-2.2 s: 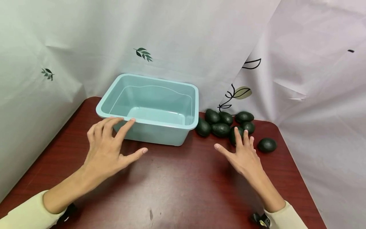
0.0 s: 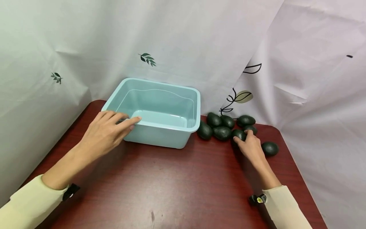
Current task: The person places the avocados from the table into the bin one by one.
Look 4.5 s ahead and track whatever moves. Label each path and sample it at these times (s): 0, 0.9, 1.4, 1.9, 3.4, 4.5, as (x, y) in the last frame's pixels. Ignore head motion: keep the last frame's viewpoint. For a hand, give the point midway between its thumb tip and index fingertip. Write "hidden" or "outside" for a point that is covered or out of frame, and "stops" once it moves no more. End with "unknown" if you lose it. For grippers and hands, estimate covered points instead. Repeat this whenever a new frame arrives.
dark green avocado: (239, 136) (239, 137) (242, 133) (241, 124) (209, 104) (184, 107)
right hand: (240, 134) (239, 134) (242, 131) (240, 121) (206, 101) (178, 104)

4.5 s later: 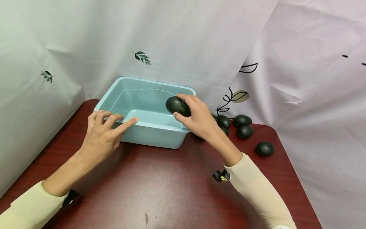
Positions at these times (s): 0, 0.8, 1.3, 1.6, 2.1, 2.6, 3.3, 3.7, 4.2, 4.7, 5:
dark green avocado: (178, 107) (177, 127) stops
left hand: (124, 125) (124, 124) (125, 124) (125, 124) (124, 124) (125, 124) (124, 123) (123, 123) (124, 123) (120, 121) (115, 121)
right hand: (173, 104) (170, 107) (173, 110) (178, 110) (185, 111) (191, 112) (197, 118) (202, 122) (204, 123) stops

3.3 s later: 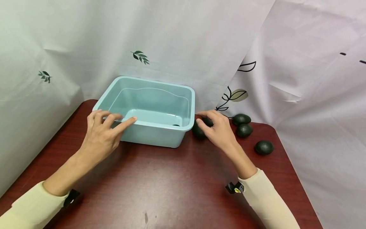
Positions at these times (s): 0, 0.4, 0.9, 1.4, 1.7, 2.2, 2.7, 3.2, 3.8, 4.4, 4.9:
left hand: (123, 123) (122, 123) (122, 122) (119, 121) (114, 121) stops
right hand: (196, 117) (201, 121) (203, 122) (205, 123) (205, 123) (203, 124) (204, 126) (204, 126) (203, 126) (204, 126) (194, 127)

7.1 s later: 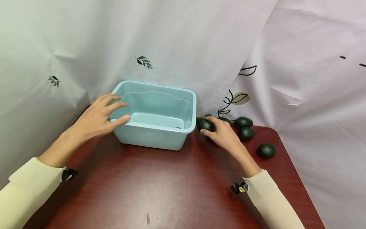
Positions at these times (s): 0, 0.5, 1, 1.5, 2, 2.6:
dark green avocado: (205, 125) (205, 127) (204, 128) (206, 124) (208, 118) (212, 110)
left hand: (123, 113) (124, 116) (121, 123) (125, 115) (117, 125) (117, 126)
right hand: (201, 124) (200, 125) (200, 126) (201, 122) (204, 117) (209, 108)

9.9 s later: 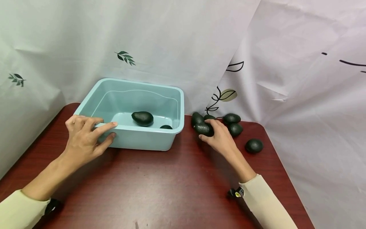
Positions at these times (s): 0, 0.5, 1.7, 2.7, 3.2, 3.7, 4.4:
dark green avocado: (204, 129) (202, 120) (189, 106) (168, 110) (164, 114) (135, 119) (135, 119)
right hand: (200, 128) (198, 119) (183, 104) (163, 109) (159, 112) (161, 115) (170, 112)

